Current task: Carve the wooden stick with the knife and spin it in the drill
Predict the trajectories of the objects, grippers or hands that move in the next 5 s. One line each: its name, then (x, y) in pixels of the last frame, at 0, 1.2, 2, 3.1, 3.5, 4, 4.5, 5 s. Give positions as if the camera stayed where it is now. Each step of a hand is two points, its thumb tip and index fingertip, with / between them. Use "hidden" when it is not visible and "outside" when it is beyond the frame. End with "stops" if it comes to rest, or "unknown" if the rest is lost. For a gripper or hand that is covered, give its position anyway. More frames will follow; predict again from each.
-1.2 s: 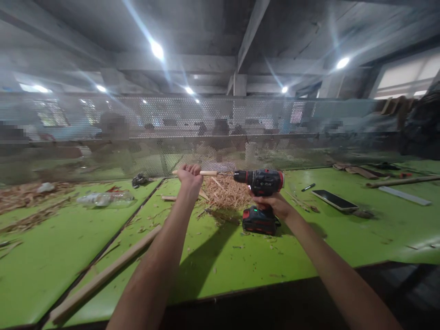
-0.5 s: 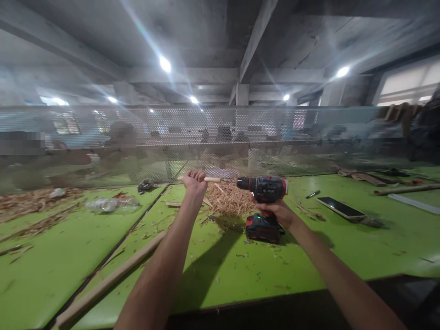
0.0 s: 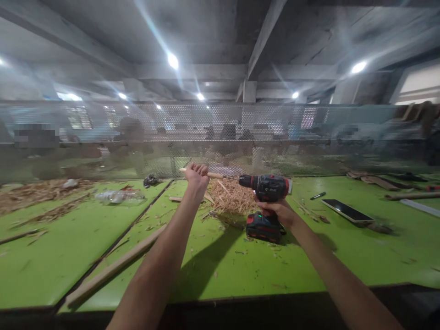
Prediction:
short wooden stick: (201, 173) (202, 173) (202, 174) (202, 176) (211, 174) (207, 174) stops

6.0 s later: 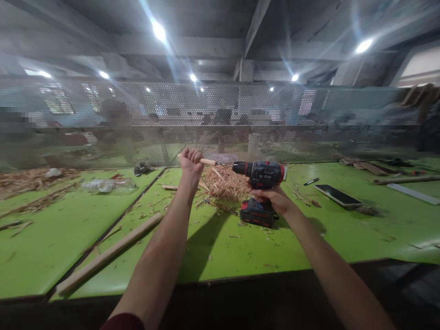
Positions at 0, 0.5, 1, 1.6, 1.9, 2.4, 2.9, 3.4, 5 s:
short wooden stick: (198, 159) (198, 160) (199, 161) (197, 159) (197, 160) (197, 159) (197, 159) (197, 158) (191, 216)
left hand: (187, 148)/(186, 157) (187, 148)/(186, 157) (189, 150)/(186, 157) (189, 148)/(186, 156) (188, 147)/(185, 156) (187, 148)/(185, 156) (187, 149)/(186, 156) (188, 147)/(187, 155) (185, 192)/(175, 208)
right hand: (252, 192)/(250, 187) (252, 192)/(251, 189) (251, 192)/(251, 190) (252, 193)/(251, 190) (252, 193)/(251, 190) (251, 192)/(251, 190) (251, 192)/(251, 189) (252, 192)/(252, 189) (197, 235)/(188, 217)

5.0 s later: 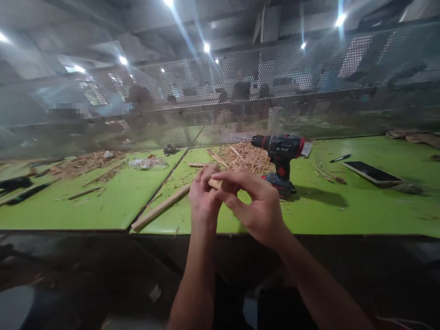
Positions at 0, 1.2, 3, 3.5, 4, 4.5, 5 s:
short wooden stick: (214, 183) (202, 180) (200, 173) (201, 175) (204, 173) (211, 177) (223, 185)
small carving knife: hidden hidden (236, 179) (237, 175) (244, 165) (249, 161) (242, 171)
right hand: (220, 194)/(213, 180) (206, 197)/(207, 193) (241, 180)/(237, 179) (240, 176)/(236, 176) (242, 168)/(237, 168) (245, 160)/(247, 165) (242, 172)/(241, 174)

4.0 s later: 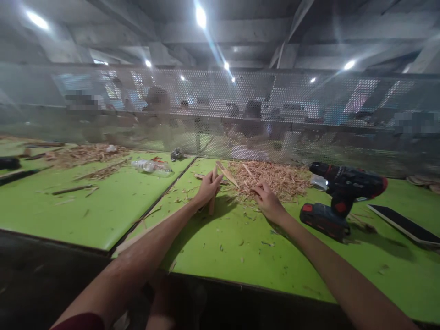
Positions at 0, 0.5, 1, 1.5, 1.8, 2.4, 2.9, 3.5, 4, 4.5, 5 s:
short wooden stick: (213, 191) (221, 197) (235, 211) (236, 216) stops
small carving knife: (258, 190) (267, 187) (255, 196) (257, 194) (258, 195) stops
left hand: (224, 175)/(219, 180) (236, 188)/(229, 191) (255, 204)/(250, 207) (257, 205)/(248, 209) (256, 206)/(246, 209) (258, 210)/(246, 210) (258, 207)/(245, 209) (257, 203)/(250, 207) (257, 205)/(249, 206) (255, 205)/(245, 208) (255, 206)/(245, 209)
right hand: (256, 193)/(250, 191) (262, 186)/(262, 190) (256, 197)/(254, 199) (258, 191)/(259, 195) (259, 189)/(261, 194) (261, 188)/(262, 192) (260, 188)/(263, 192) (265, 190)/(264, 190) (260, 190)/(262, 194) stops

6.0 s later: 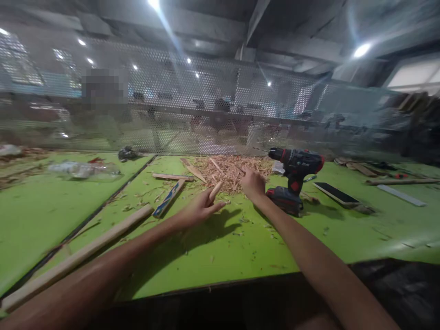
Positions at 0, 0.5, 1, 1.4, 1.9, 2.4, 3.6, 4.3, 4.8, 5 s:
short wooden stick: (208, 202) (204, 209) (204, 206) (203, 205) (205, 203) (205, 207) (206, 211) (204, 211) (208, 205) (204, 205)
small carving knife: (244, 173) (226, 184) (229, 182) (228, 181) (242, 176) (228, 185) (226, 185) (228, 184) (234, 179) (237, 177)
right hand: (246, 174)/(244, 171) (227, 180)/(229, 184) (230, 179)/(232, 182) (233, 180)/(232, 182) (242, 177)/(241, 178) (230, 186)/(230, 187) (228, 185)/(226, 187) (234, 181)/(232, 183) unknown

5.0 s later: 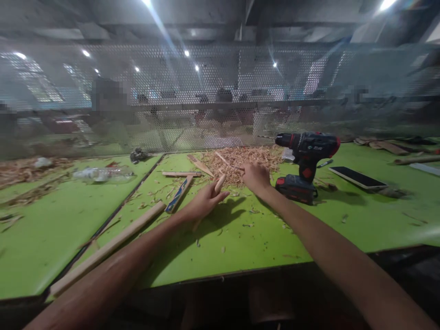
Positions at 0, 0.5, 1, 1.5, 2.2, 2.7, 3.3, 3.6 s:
small carving knife: (243, 169) (232, 180) (231, 179) (230, 179) (233, 177) stops
right hand: (245, 172)/(245, 172) (238, 175)/(238, 178) unknown

